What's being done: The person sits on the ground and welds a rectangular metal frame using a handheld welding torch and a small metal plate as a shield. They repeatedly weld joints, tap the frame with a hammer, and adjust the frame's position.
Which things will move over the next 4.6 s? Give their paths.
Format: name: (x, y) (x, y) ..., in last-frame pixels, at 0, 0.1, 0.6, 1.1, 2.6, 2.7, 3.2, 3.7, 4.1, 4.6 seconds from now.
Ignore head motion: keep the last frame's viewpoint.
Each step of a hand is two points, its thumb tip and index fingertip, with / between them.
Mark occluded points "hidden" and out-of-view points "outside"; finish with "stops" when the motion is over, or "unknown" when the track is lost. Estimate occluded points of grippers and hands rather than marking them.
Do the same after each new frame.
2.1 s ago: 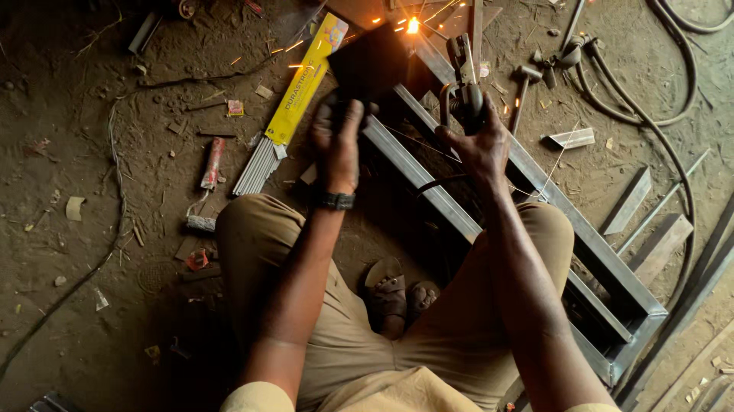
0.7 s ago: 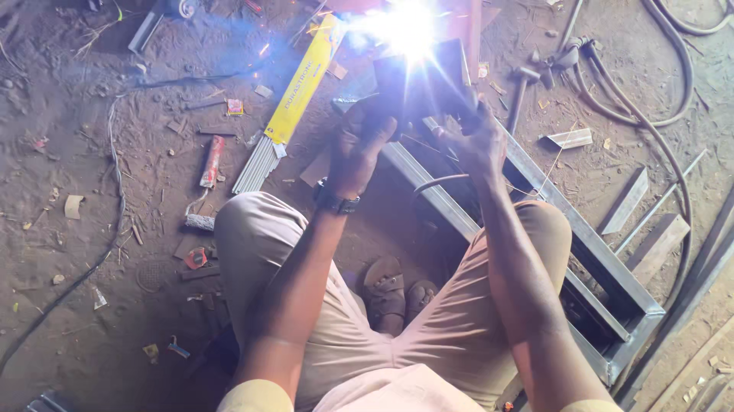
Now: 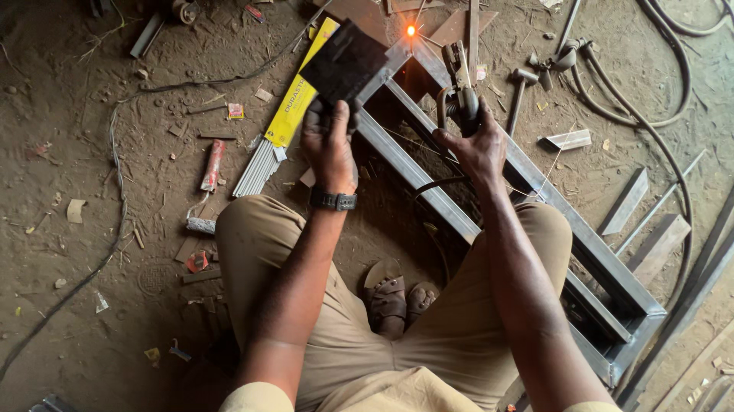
dark square shield plate: (344, 63) (360, 64) (424, 84) (407, 72) (399, 72) (359, 66) (369, 64) (427, 89) (379, 66) (351, 65)
welding torch (electrode holder): (461, 89) (460, 90) (470, 103) (466, 86) (465, 82) (463, 85) (459, 89) (469, 111) (459, 84) (457, 90)
left hand: (339, 102)/(337, 92) (352, 103)/(354, 93) (396, 123)/(396, 98) (384, 112)/(385, 95) (379, 110)/(382, 100) (349, 105)/(349, 93) (357, 105)/(358, 95) (395, 124)/(394, 100) (362, 107)/(362, 92) (343, 103)/(342, 92)

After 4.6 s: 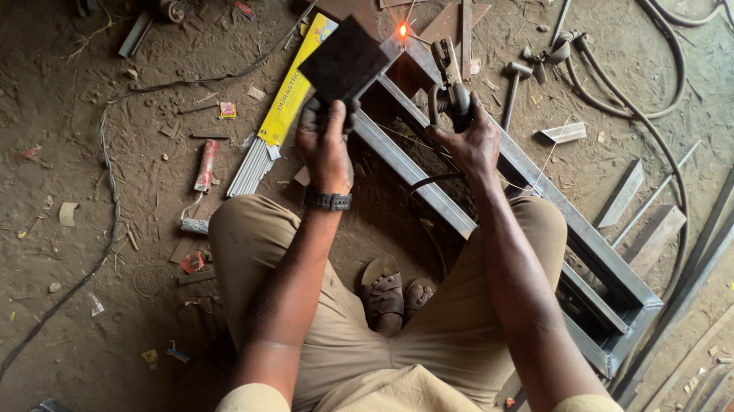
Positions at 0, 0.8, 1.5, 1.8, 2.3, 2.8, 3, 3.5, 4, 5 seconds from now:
dark square shield plate: (344, 62) (413, 80) (410, 79) (338, 64) (358, 61) (412, 82) (409, 80) (318, 58) (409, 78) (318, 56)
welding torch (electrode holder): (452, 86) (460, 98) (459, 97) (457, 83) (455, 87) (462, 96) (462, 94) (455, 86) (461, 93) (455, 86)
left hand: (337, 101)/(336, 90) (387, 119)/(389, 106) (383, 119)/(384, 96) (329, 100)/(324, 89) (346, 103)/(346, 89) (386, 118)/(387, 104) (381, 117)/(380, 98) (317, 98)/(311, 87) (381, 117)/(382, 96) (316, 99)/(308, 88)
right hand: (431, 133)/(476, 91) (431, 135)/(477, 92) (430, 132)/(472, 91) (434, 131)/(479, 89) (433, 133)/(478, 93) (431, 135)/(474, 95) (432, 134)/(460, 95) (434, 135)/(478, 93) stops

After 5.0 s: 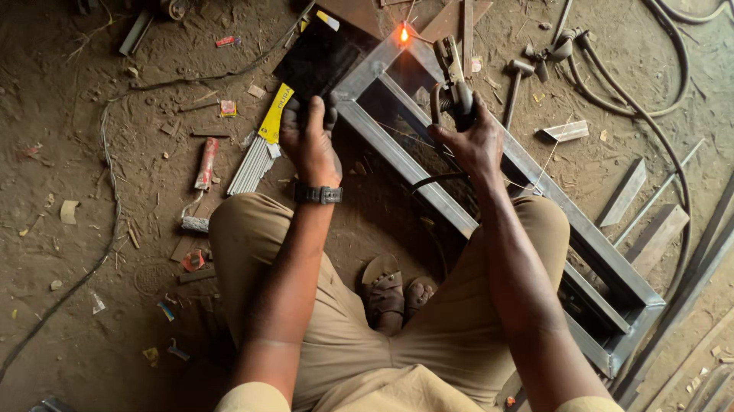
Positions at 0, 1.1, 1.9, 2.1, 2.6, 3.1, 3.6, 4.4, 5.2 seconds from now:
dark square shield plate: (318, 55) (408, 79) (364, 58) (403, 73) (411, 83) (343, 57) (369, 58) (411, 81) (310, 54)
welding torch (electrode holder): (455, 84) (459, 92) (453, 86) (458, 92) (461, 100) (453, 86) (452, 87) (457, 97) (450, 85)
left hand: (316, 98)/(308, 87) (383, 114)/(384, 100) (350, 100)/(349, 85) (376, 113)/(379, 94) (383, 117)/(384, 97) (333, 96)/(329, 86) (351, 101)/(351, 85) (384, 118)/(385, 100) (313, 96)/(303, 84)
right hand: (432, 131)/(476, 89) (428, 133)/(460, 98) (431, 133)/(475, 92) (431, 135)/(473, 93) (432, 134)/(472, 93) (431, 132)/(478, 88) (430, 135)/(476, 92) (429, 135)/(463, 100) (430, 134)/(474, 91)

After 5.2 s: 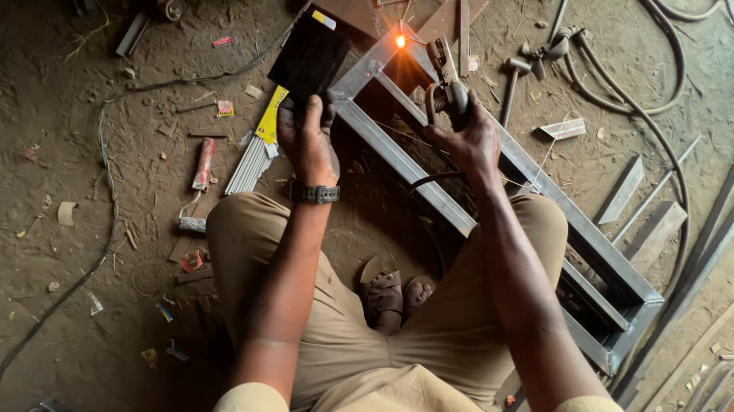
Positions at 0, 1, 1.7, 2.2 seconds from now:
dark square shield plate: (310, 55) (408, 82) (308, 59) (319, 109)
welding torch (electrode holder): (451, 85) (455, 99) (458, 81) (486, 85)
left hand: (313, 97)/(303, 85) (381, 117)/(381, 96) (299, 99)/(288, 89) (287, 103)/(284, 90)
right hand: (431, 135)/(476, 91) (426, 137)/(470, 94) (432, 127)/(475, 91) (464, 111)/(480, 101)

